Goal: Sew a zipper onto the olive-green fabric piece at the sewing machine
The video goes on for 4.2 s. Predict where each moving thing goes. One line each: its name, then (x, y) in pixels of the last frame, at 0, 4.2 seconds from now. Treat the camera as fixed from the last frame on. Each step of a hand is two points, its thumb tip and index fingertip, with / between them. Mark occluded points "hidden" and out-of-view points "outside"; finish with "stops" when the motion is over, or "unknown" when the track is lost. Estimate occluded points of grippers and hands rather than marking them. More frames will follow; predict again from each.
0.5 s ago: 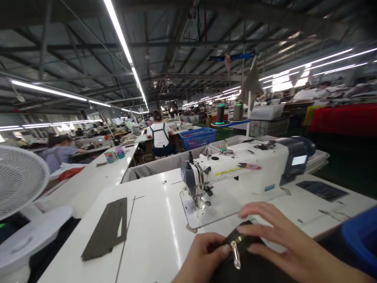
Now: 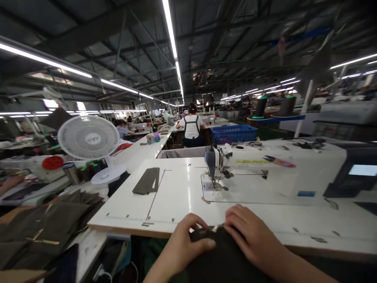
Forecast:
olive-green fabric piece with gold zipper: (218, 258) (240, 207)
left hand: (215, 240)/(208, 230) (225, 220)/(225, 202)
right hand: (230, 226)/(229, 232) (261, 198)/(265, 207)

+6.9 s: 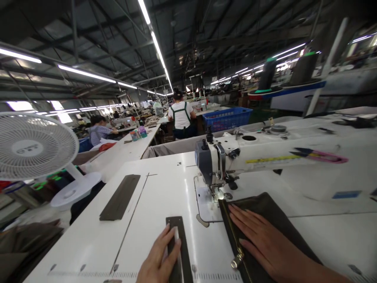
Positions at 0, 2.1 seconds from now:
olive-green fabric piece with gold zipper: (262, 236) (262, 222)
olive-green slotted fabric strip: (178, 250) (233, 210)
left hand: (173, 264)/(183, 239) (216, 218)/(222, 216)
right hand: (242, 243)/(228, 217) (237, 232)/(225, 213)

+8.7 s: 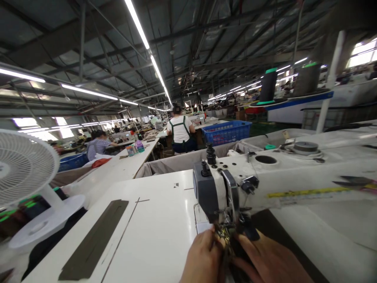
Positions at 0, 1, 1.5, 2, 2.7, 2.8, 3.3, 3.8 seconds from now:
olive-green fabric piece with gold zipper: (265, 240) (263, 251) (262, 248) (262, 250) (268, 250) (270, 252) (270, 246) (260, 231)
olive-green slotted fabric strip: (229, 245) (233, 246) (232, 245) (232, 244) (232, 250) (232, 251) (235, 247) (227, 237)
left hand: (220, 256)/(226, 247) (231, 257)/(233, 258) (229, 261)/(233, 261) (233, 268)/(235, 264) outside/(240, 276) outside/(240, 275) (237, 272)/(238, 267) (222, 243)/(227, 244)
right hand: (243, 248)/(232, 240) (236, 226)/(240, 237) (234, 226)/(236, 235) (233, 221)/(238, 232) outside outside (256, 277)/outside (243, 252)/(233, 261)

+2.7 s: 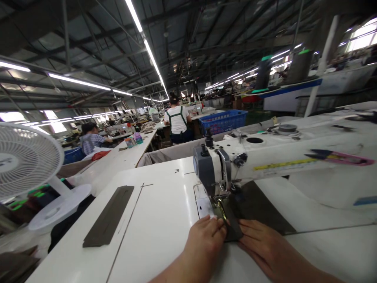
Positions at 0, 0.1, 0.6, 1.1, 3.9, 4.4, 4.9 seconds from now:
olive-green fabric piece with gold zipper: (253, 211) (254, 211) (255, 208) (248, 199) (263, 214) (260, 224) (258, 235)
olive-green slotted fabric strip: (225, 214) (226, 214) (228, 211) (222, 206) (242, 220) (246, 215) (250, 209)
left hand: (227, 235)/(231, 231) (229, 234)/(231, 230) (229, 227)/(230, 225) (218, 211)/(222, 212) (232, 245)/(233, 257) unknown
right hand: (241, 241)/(228, 238) (241, 240)/(226, 237) (243, 228)/(230, 236) (234, 215)/(226, 223) unknown

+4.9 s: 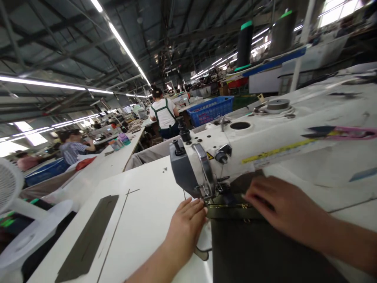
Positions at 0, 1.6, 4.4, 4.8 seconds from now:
olive-green fabric piece with gold zipper: (253, 240) (252, 221) (254, 236) (258, 233)
olive-green slotted fabric strip: (243, 208) (247, 189) (225, 245) (226, 243)
left hand: (207, 218)/(212, 212) (209, 208)/(208, 214) (211, 238)/(217, 234) (213, 237)/(218, 233)
right hand: (246, 206)/(245, 213) (223, 214)/(206, 204) (260, 206)/(246, 201) (249, 179)/(238, 185)

